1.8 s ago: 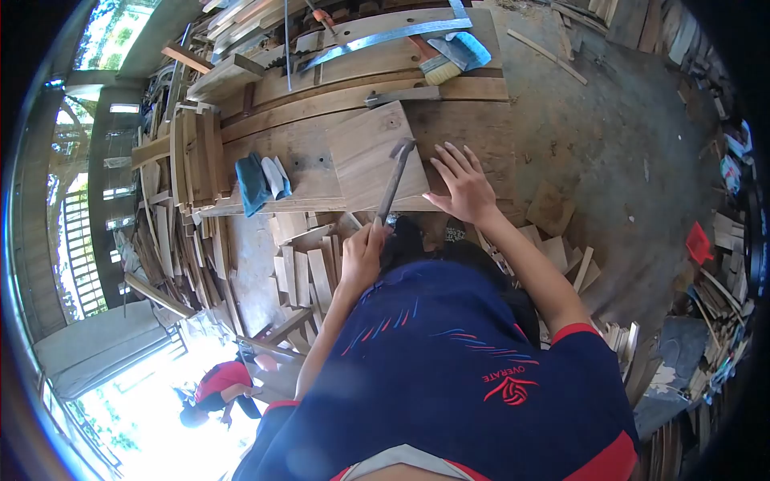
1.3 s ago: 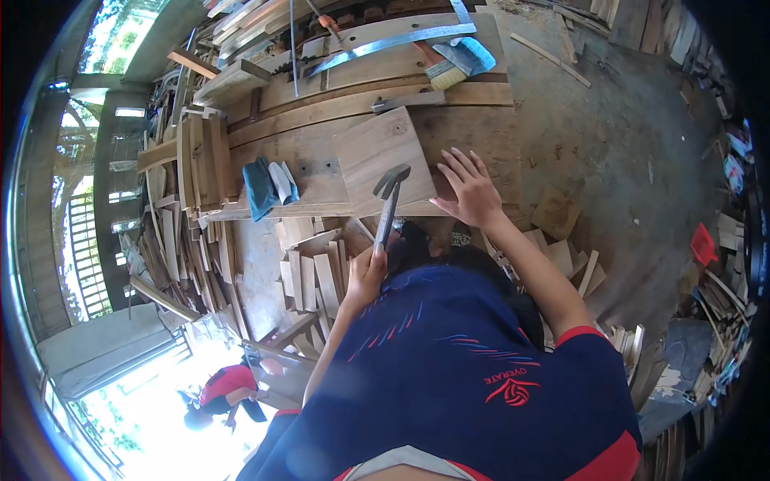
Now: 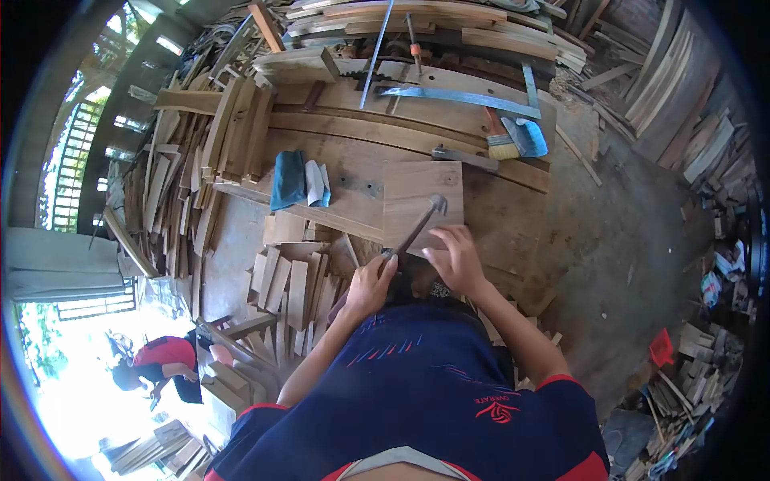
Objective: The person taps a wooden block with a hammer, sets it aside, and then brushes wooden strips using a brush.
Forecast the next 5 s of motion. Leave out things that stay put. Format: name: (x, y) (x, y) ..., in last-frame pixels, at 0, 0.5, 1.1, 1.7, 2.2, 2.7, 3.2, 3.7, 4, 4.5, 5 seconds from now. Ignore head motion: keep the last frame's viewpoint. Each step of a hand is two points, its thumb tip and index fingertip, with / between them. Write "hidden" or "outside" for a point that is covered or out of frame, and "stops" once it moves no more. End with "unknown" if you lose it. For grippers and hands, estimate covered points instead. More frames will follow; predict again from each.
claw hammer: (415, 231) (480, 206) (509, 184) (492, 178) (475, 173) stops
square wooden block: (422, 204) (422, 202) (453, 192) (410, 175) stops
paint brush with orange handle: (498, 136) (498, 136) (498, 136) (483, 117) (379, 140) (431, 136) (327, 132) (312, 134) (345, 135) (370, 117) (340, 127)
plain wooden strip: hidden hidden hidden (206, 117) (219, 116) (268, 106) (345, 136) (343, 139) (339, 142) (339, 133) (344, 137)
left hand: (395, 261)/(391, 267) (399, 243)/(381, 190) (428, 241)/(442, 188) (271, 158)/(270, 145) (223, 129)/(209, 133) (260, 139)/(251, 130) (320, 152)/(318, 130) (317, 162)/(308, 145) (316, 161)/(308, 146) (309, 140)/(307, 137) (325, 162)/(317, 150)
right hand: (425, 251)/(434, 231) (493, 185)/(488, 196) (525, 189)/(533, 188) (461, 124)/(472, 106) (374, 144)/(374, 135) (426, 119)/(434, 128) (322, 128)/(324, 127) (307, 129)/(311, 133) (327, 130)/(342, 134) (354, 110)/(364, 117) (327, 127)/(333, 129)

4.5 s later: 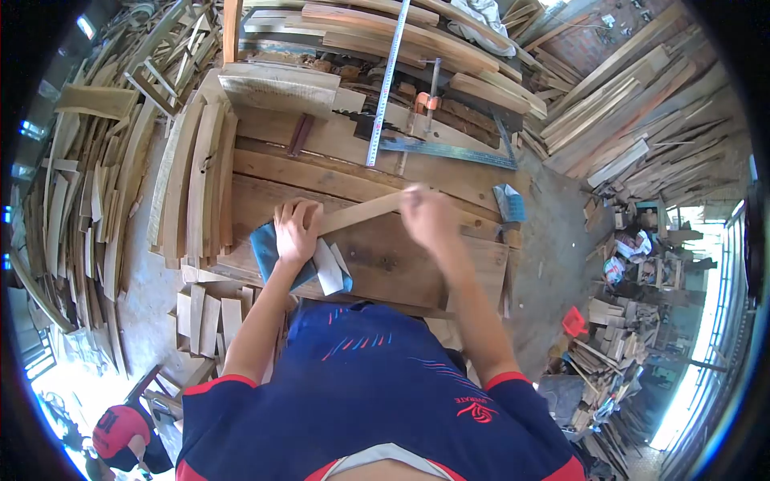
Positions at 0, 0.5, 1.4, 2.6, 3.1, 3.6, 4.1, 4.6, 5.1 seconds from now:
paint brush with orange handle: (415, 200) (378, 207) (382, 203) (444, 193) (450, 200) (465, 198) (444, 195) (373, 212) (308, 195)
plain wooden strip: (367, 209) (367, 211) (359, 202) (359, 204) (363, 207) (367, 204) (376, 204) (381, 203) (375, 206)
left hand: (319, 210)/(314, 204) (336, 236)/(327, 221) (335, 225)/(326, 204) (328, 225)/(329, 204) (333, 229)/(331, 204) (337, 226)/(330, 208) (338, 232)/(341, 209) (373, 239)/(373, 210) (312, 193)/(309, 184)
right hand: (405, 194)/(410, 200) (369, 210)/(372, 211) (391, 195)/(382, 202) (426, 195)/(428, 196) (437, 188)/(443, 200) (457, 191)/(455, 197) (441, 190)/(444, 193) (362, 206)/(379, 206) (404, 217)/(418, 193)

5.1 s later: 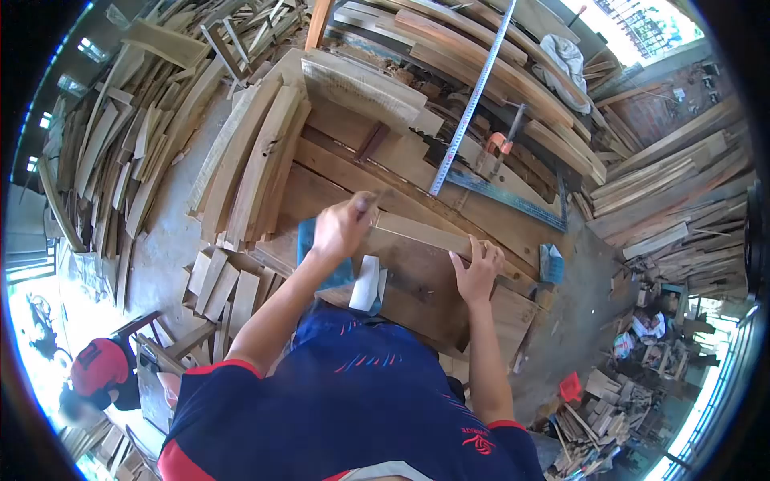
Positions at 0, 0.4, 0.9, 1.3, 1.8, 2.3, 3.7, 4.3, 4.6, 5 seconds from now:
paint brush with orange handle: (366, 208) (382, 208) (404, 217) (431, 244) (417, 234) (442, 248) (418, 220) (392, 206) (407, 232) (394, 211)
plain wooden strip: (427, 236) (434, 238) (436, 232) (423, 226) (418, 223) (421, 229) (436, 231) (430, 232) stops
left hand: (373, 209)/(371, 198) (386, 209)/(388, 199) (406, 227)/(413, 205) (424, 255)/(440, 242) (415, 246)/(424, 231) (432, 258)/(440, 244) (417, 228)/(417, 216) (392, 207)/(394, 191) (402, 237)/(412, 224) (395, 218)/(397, 205)
right hand: (452, 254)/(472, 235) (442, 256)/(460, 241) (456, 251)/(467, 238) (433, 253)/(452, 239) (434, 247)/(455, 236) (440, 251)/(456, 238) (451, 242)/(462, 230) (434, 249)/(451, 235) (443, 248)/(452, 240) (431, 251)/(445, 237)

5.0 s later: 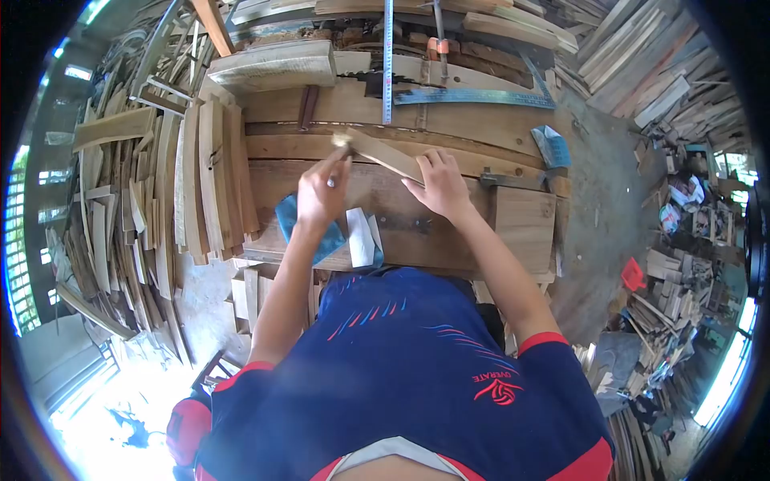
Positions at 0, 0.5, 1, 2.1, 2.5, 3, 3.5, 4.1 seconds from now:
paint brush with orange handle: (339, 156) (350, 188) (326, 196) (330, 201) stops
plain wooden strip: (397, 161) (509, 148) (539, 223) stops
left hand: (347, 163)/(345, 150) (348, 189)/(350, 182) (330, 192)/(329, 181) (332, 205)/(336, 211) (371, 288)/(364, 286) (369, 280)/(362, 290) (364, 281)/(352, 303) (276, 243)/(271, 241)
right hand: (407, 179)/(416, 159) (506, 184)/(521, 178) (508, 279)/(513, 274) (521, 312)/(490, 316) (520, 309)/(489, 316) (515, 329)/(487, 328) (513, 317)/(486, 321) (486, 255)/(491, 264)

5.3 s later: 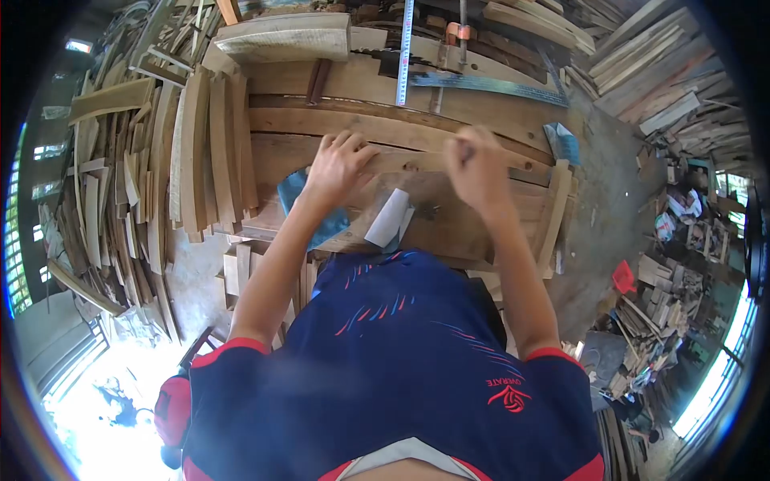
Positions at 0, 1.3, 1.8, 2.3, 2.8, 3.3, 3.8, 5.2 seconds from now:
paint brush with orange handle: (467, 149) (426, 159) (306, 154) (372, 158) (402, 140) (425, 141) (417, 135) (442, 140)
wooden strip with dark knot: (409, 162) (393, 156) (401, 156) (405, 150) (406, 135) stops
left hand: (371, 174)/(373, 151) (372, 203)/(361, 137) (311, 151)/(306, 159) (376, 163)/(379, 152) (405, 147)/(403, 138) (430, 151)/(431, 142) (419, 152)/(418, 132) (393, 152)/(392, 120)
right hand: (462, 142)/(467, 145) (419, 161)/(433, 152) (443, 166)/(452, 138) (440, 170)/(447, 147) (451, 138)/(457, 136) (454, 136)/(458, 140) (418, 159)/(422, 126) (444, 137)/(449, 138)

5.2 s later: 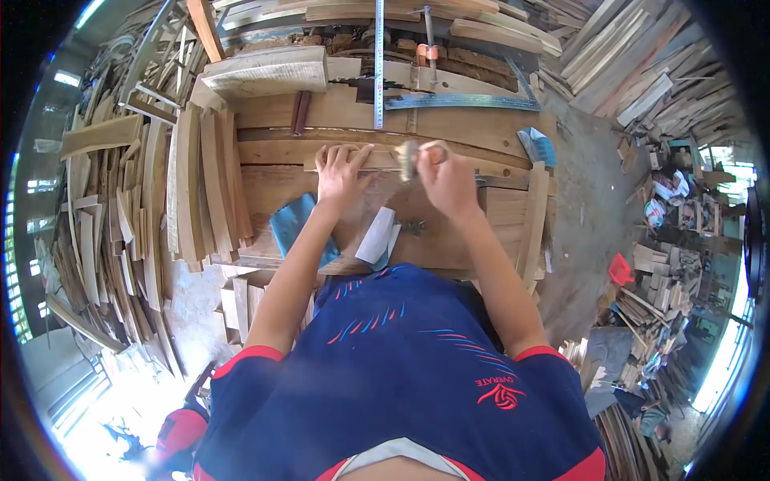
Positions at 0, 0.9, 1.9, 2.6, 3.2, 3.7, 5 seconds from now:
paint brush with orange handle: (419, 158) (461, 171) (446, 154) (390, 160) (383, 160) (380, 150) (321, 154)
wooden strip with dark knot: (385, 159) (406, 168) (409, 161) (415, 163) (410, 161) (411, 158) (386, 159)
left hand: (375, 174)/(371, 144) (382, 174)/(379, 151) (389, 153)/(371, 153) (380, 150)/(368, 151) (373, 146)/(368, 148) (379, 163)/(378, 136) (330, 158)/(329, 150)
right hand: (420, 154)/(424, 155) (454, 169)/(459, 165) (436, 157)/(450, 156) (379, 170)/(391, 162) (374, 169)/(390, 162) (369, 160)/(387, 152) (413, 174)/(421, 153)

